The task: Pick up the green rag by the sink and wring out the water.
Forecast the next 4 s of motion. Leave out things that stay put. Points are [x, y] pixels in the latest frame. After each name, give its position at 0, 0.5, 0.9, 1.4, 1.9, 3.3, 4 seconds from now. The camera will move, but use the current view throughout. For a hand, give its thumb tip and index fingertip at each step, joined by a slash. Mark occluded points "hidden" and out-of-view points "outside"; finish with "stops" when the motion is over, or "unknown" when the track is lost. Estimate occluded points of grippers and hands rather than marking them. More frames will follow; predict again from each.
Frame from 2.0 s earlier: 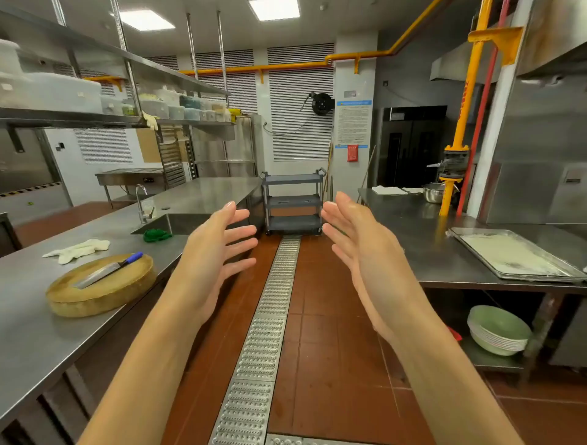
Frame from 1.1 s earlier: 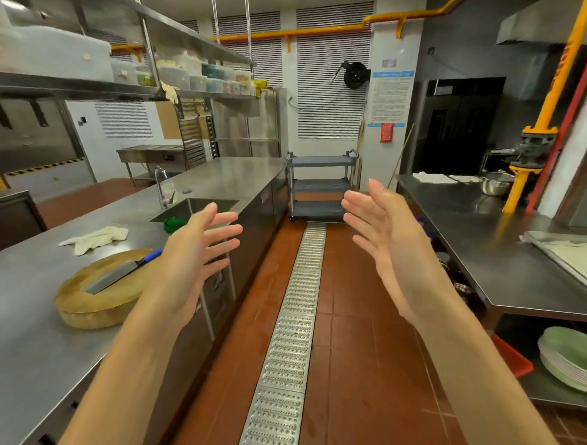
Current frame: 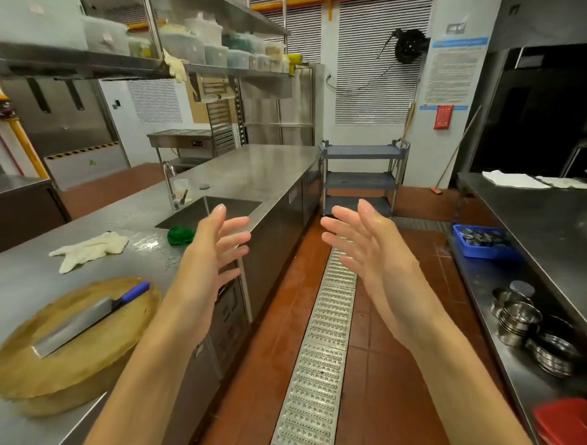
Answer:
left hand: [220, 209]/[252, 218] [195, 171]/[212, 178] [198, 166]/[211, 174] [205, 161]/[213, 167] [190, 168]/[195, 174] [175, 206]/[178, 211] [181, 215]/[183, 223]
right hand: [361, 211]/[331, 205] [266, 165]/[258, 169] [259, 160]/[251, 165] [268, 145]/[259, 152] [252, 149]/[244, 156] [198, 192]/[195, 201] [198, 232]/[186, 231]

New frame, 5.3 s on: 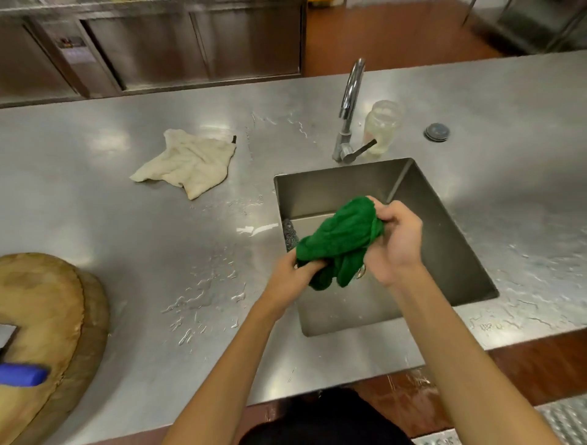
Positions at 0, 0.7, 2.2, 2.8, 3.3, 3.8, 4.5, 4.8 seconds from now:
green rag: [341, 239] [400, 224] [368, 200] [369, 196] [384, 209] [363, 199] [341, 189] [337, 185]
left hand: [324, 258]/[326, 250] [412, 228]/[419, 210] [352, 164]/[365, 179] [350, 167]/[317, 194] [406, 227]/[387, 196] [369, 189]/[360, 167] [377, 233]/[344, 182] [353, 213]/[333, 205]
right hand: [373, 211]/[373, 220] [424, 188]/[388, 200] [397, 171]/[400, 186] [420, 191]/[425, 184] [407, 186]/[401, 169] [391, 206]/[377, 153] [366, 159]/[360, 155] [374, 157]/[367, 150]

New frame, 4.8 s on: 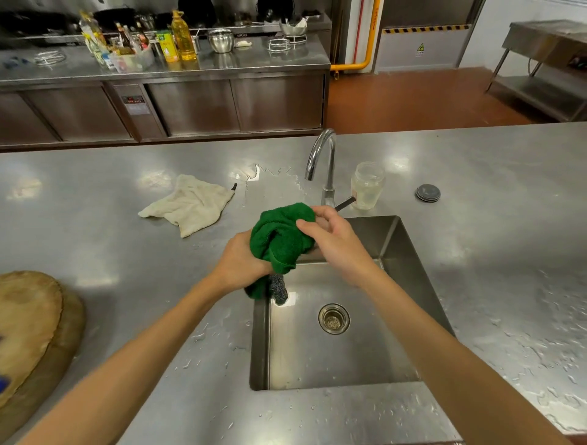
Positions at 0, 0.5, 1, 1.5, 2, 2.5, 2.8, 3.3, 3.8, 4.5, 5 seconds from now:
green rag: [279, 240] [274, 237] [292, 223] [295, 193] [270, 196] [272, 198] [278, 193] [284, 193] [287, 204] [293, 201] [300, 226]
left hand: [283, 269]/[269, 259] [270, 261]/[268, 254] [291, 236]/[276, 232] [290, 208]/[271, 199] [278, 160]/[267, 177] [266, 177]/[272, 183] [273, 178]/[270, 181] [283, 185]/[285, 174] [296, 190]/[297, 182] [303, 186]/[303, 174] [288, 189]/[292, 186]
right hand: [299, 220]/[300, 213] [313, 231]/[276, 196] [300, 230]/[308, 211] [311, 207]/[325, 193] [279, 215]/[294, 199] [298, 220]/[293, 170] [297, 207]/[300, 181] [285, 229]/[301, 224] [291, 247]/[302, 234] [290, 239]/[302, 229] [317, 240]/[330, 219]

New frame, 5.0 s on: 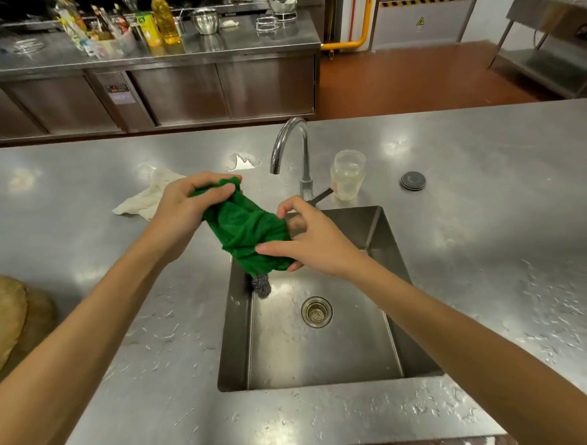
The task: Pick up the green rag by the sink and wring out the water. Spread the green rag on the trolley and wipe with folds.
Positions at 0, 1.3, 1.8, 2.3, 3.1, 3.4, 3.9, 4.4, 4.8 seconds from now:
green rag: [245, 229] [357, 283] outside outside hidden hidden hidden hidden hidden
left hand: [231, 189]/[239, 185] [326, 205]/[340, 224] outside unknown
right hand: [259, 246]/[276, 222] [413, 298]/[425, 304] outside unknown

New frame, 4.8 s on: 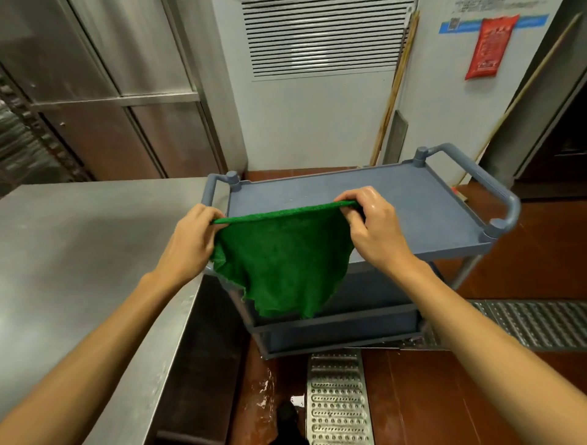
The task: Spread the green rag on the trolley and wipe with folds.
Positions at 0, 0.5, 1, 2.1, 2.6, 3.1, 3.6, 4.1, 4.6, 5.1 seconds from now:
green rag: [284, 257] [281, 193] [272, 154] [284, 193] [283, 193] [282, 204] [282, 219] [283, 233] [283, 250] [280, 255]
left hand: [218, 224]/[223, 223] [231, 168]/[238, 168] [232, 126]/[236, 126] [253, 222]/[253, 219] [251, 224]/[252, 224] [249, 238]/[251, 236] [248, 252]/[251, 254] [245, 262]/[247, 262] [238, 277]/[240, 278] [229, 254]/[231, 259]
right hand: [350, 207]/[340, 203] [325, 149]/[322, 147] [309, 115]/[309, 118] [313, 212]/[306, 208] [313, 214]/[308, 213] [315, 231]/[310, 230] [319, 247]/[314, 247] [324, 254]/[320, 255] [329, 263]/[328, 265] [327, 240]/[326, 242]

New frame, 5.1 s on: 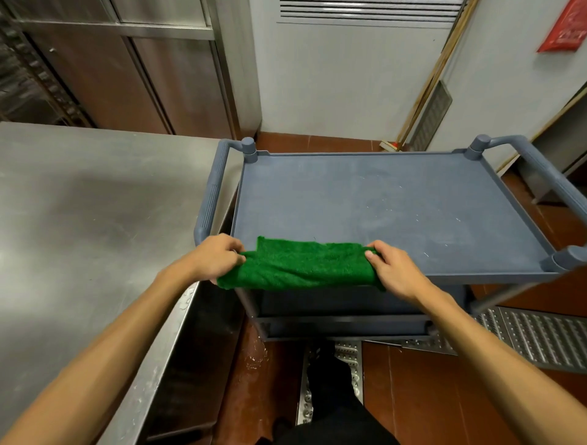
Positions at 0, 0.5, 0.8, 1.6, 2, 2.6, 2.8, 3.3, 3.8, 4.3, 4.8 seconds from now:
green rag: [305, 265] [299, 205] [305, 205] [300, 224] [300, 239] [302, 253] [311, 256] [349, 229] [390, 182] [414, 119] [395, 170]
left hand: [240, 257]/[243, 263] [237, 167]/[244, 170] [251, 186]/[261, 183] [268, 241]/[264, 238] [257, 272]/[258, 267] [259, 275]/[263, 266] [265, 250]/[263, 248] [305, 202]/[304, 203] [350, 159]/[351, 161] [377, 109]/[377, 107] [366, 187]/[365, 173]
right hand: [367, 253]/[364, 254] [356, 161]/[351, 166] [350, 179]/[344, 178] [334, 239]/[334, 236] [338, 253]/[336, 250] [347, 267]/[347, 263] [355, 251]/[357, 251] [382, 222]/[387, 218] [432, 187]/[428, 178] [457, 117]/[449, 112] [442, 196]/[426, 177]

